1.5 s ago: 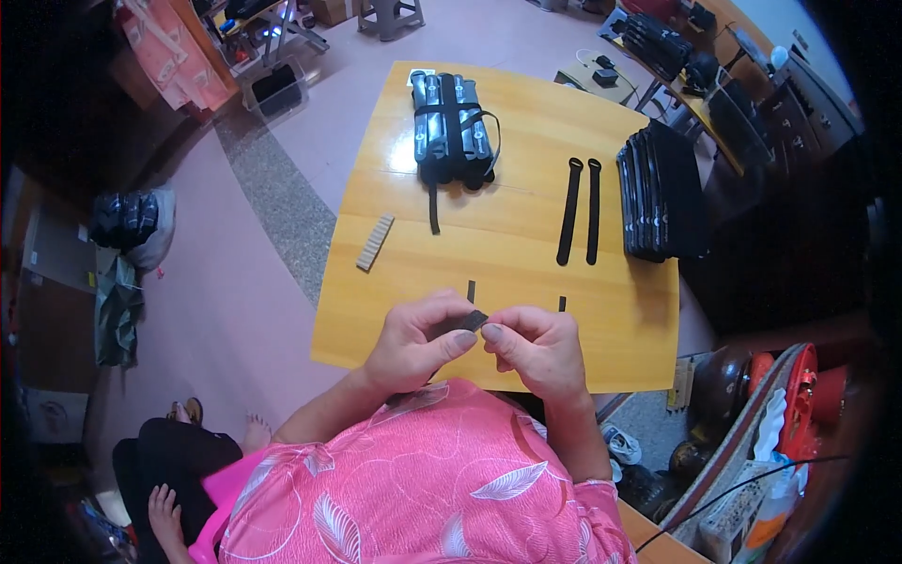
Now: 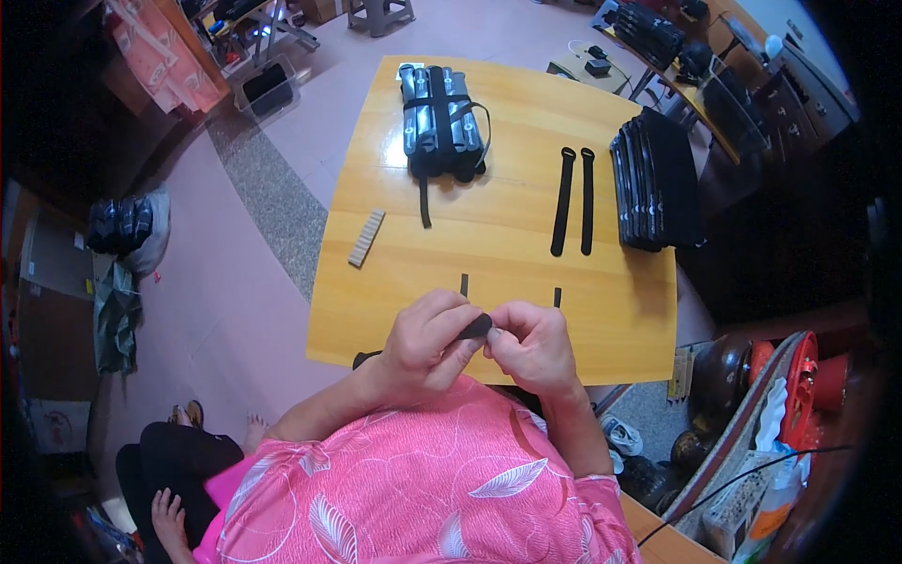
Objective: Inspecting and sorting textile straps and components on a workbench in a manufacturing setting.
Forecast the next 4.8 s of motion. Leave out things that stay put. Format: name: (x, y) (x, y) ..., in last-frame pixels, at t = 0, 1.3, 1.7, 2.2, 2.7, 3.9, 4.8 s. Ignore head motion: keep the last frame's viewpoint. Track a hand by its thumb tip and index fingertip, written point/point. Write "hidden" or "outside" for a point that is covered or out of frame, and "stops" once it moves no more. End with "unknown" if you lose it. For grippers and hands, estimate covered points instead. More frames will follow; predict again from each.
thin stack of black hook-and-loop straps: (471, 329) (289, 282) (350, 309) (402, 340) (441, 320) (451, 325) (454, 300)
black hook-and-loop strap with logo: hidden (612, 179) (540, 179) (529, 183) stops
left hand: (475, 339)/(482, 315) (246, 213)/(262, 211) (336, 246)/(352, 239) (433, 294)/(443, 291) (458, 331)/(464, 317) (466, 334)/(473, 319) (455, 308)/(464, 310)
right hand: (486, 332)/(481, 335) (666, 276)/(658, 274) (557, 224)/(549, 224) (500, 274)/(489, 285) (475, 316)/(465, 326) (480, 320)/(471, 333) (470, 302)/(462, 326)

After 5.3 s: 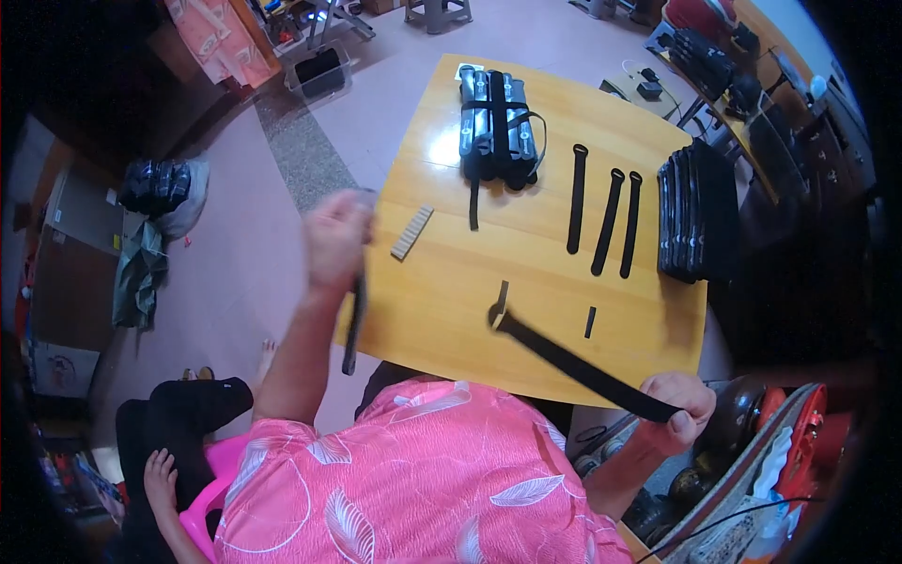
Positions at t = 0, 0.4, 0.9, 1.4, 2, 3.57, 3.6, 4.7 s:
thin stack of black hook-and-loop straps: (358, 293) (404, 273) stops
black hook-and-loop strap with logo: (576, 199) (576, 199) (576, 199) (576, 199) (576, 199) (546, 321) (546, 321) (547, 307)
black hook-and-loop strap with logo: (585, 372) (571, 353) (562, 313) (547, 303) (550, 299) stops
left hand: (364, 202)/(372, 206) (464, 249)/(462, 227) (497, 307)/(506, 300) (486, 296)/(505, 274) (489, 316)/(507, 292) (481, 300)/(486, 296) (482, 300)/(486, 297) (481, 288)/(479, 288)
right hand: (680, 419)/(658, 420) (646, 418)/(642, 400) (637, 350)/(631, 339) (613, 320)/(610, 315) (617, 304)/(621, 296) (611, 348)/(605, 343) (611, 346)/(606, 342) (611, 326)/(609, 326)

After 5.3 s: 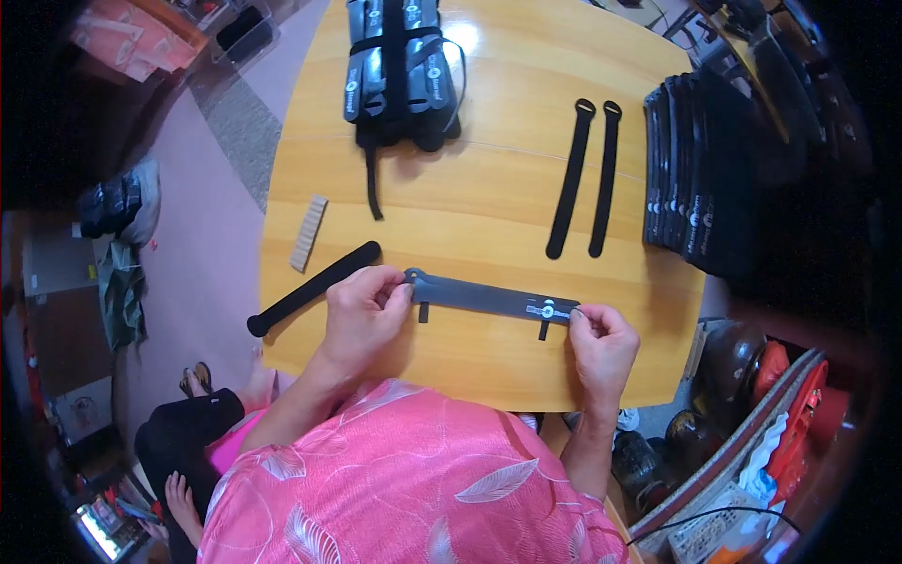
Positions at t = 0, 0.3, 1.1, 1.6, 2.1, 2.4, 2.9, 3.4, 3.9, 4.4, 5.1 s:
black hook-and-loop strap with logo: (571, 179) (571, 179) (571, 179) (571, 179) (571, 179) (576, 170) (511, 199) (449, 357) (485, 349) (490, 318) (494, 308)
left hand: (406, 287)/(403, 282) (413, 287)/(407, 280) (409, 286)/(398, 287) (440, 345)/(448, 303) (421, 339)/(422, 298) (396, 327)/(389, 292) (380, 326)/(378, 296) (394, 356)/(408, 328) (403, 337)/(411, 328) (409, 314)/(415, 307) (409, 296)/(410, 289)
right hand: (577, 315)/(578, 315) (583, 317)/(585, 314) (578, 314)/(595, 305) (493, 344)/(503, 310) (565, 317)/(580, 288) (563, 206)/(577, 201) (542, 264)/(540, 247) (529, 386)/(532, 376) (576, 364)/(573, 348) (581, 327)/(580, 317) (582, 324)/(583, 314)

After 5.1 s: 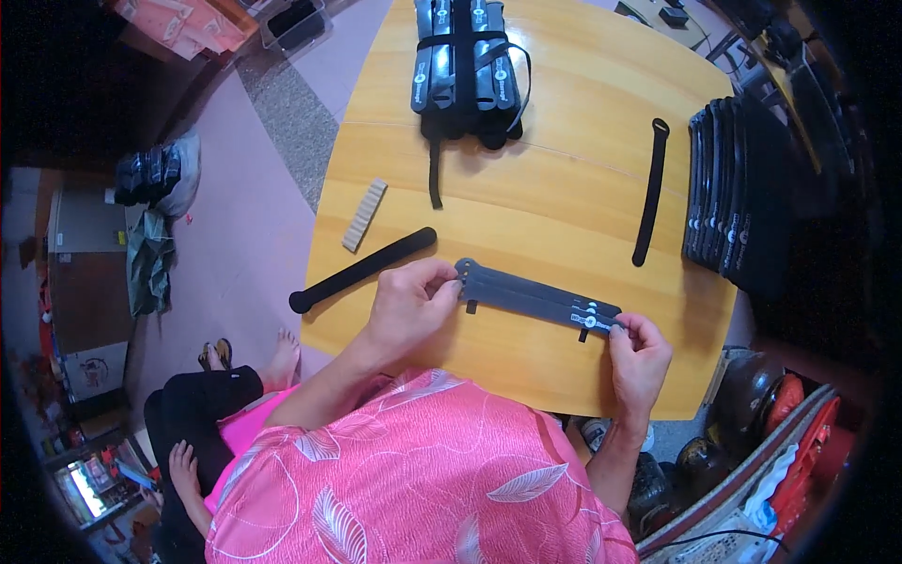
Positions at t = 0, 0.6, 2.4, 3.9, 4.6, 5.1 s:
black hook-and-loop strap with logo: (653, 193) (653, 193) (653, 193) (492, 352) (527, 327) (532, 310)
left hand: (453, 286)/(455, 280) (452, 282)/(450, 280) (467, 330)/(473, 284) (418, 319)/(422, 307) (443, 307)/(445, 304) (455, 291)/(453, 289)
right hand: (617, 329)/(618, 320) (613, 329)/(615, 320) (555, 352)/(586, 317) (575, 394)/(571, 388) (612, 349)/(611, 339) (614, 336)/(615, 330)

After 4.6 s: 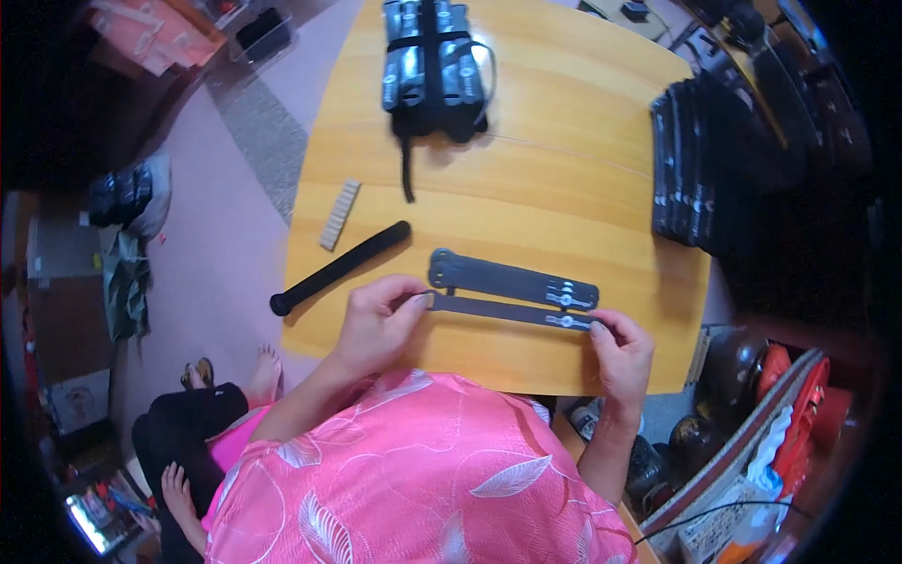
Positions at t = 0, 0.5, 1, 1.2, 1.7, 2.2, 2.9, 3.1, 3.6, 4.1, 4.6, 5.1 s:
thin stack of black hook-and-loop straps: (341, 265) (341, 265) (341, 265) (341, 265) (341, 265) (341, 265) (341, 265) (341, 265) (335, 272) (399, 317) (419, 369) (459, 328)
black hook-and-loop strap with logo: (505, 312) (508, 295) (511, 291) (516, 291) (511, 291) (505, 296) (493, 333) stops
left hand: (421, 300)/(422, 297) (431, 284)/(429, 282) (424, 282)/(419, 283) (426, 283)/(422, 284) (429, 285)/(424, 285) (431, 284)/(409, 286) (449, 326)/(450, 281) (444, 320)/(449, 279) (384, 258)/(381, 229) (420, 335)/(435, 318) (449, 347)/(462, 353) (450, 343)/(455, 355)
right hand: (591, 327)/(588, 317) (592, 315)/(591, 310) (588, 312)/(588, 307) (591, 314)/(590, 308) (592, 313)/(592, 310) (590, 312)/(604, 304) (520, 346)/(556, 300) (547, 342)/(581, 301) (562, 341)/(592, 303) (470, 338)/(467, 325) (470, 341)/(467, 330) (468, 342)/(466, 334)

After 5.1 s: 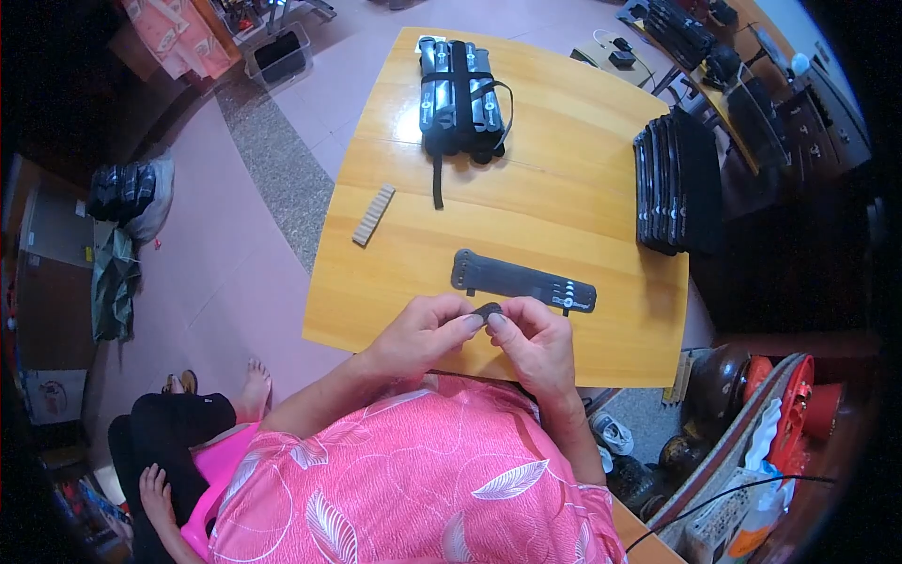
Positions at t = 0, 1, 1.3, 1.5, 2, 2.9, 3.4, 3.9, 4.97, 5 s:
thin stack of black hook-and-loop straps: (482, 313) (474, 318) (480, 319) (480, 320) (471, 316) (471, 307) (461, 296) (446, 313) (465, 312) (465, 312)
left hand: (478, 322)/(479, 336) (473, 331)/(476, 313) (486, 336)/(478, 317) (487, 336)/(478, 314) (470, 324)/(460, 309) (467, 311)/(465, 301) (454, 300)/(454, 302) (445, 280)/(452, 305) (460, 322)/(460, 304) (461, 324)/(460, 304)
right hand: (493, 321)/(490, 317) (490, 321)/(484, 310) (491, 324)/(484, 312) (496, 328)/(486, 313) (491, 322)/(481, 312) (476, 313)/(481, 326) (465, 298)/(460, 319) (459, 302)/(461, 321) (467, 316)/(459, 326) (466, 316)/(459, 326)

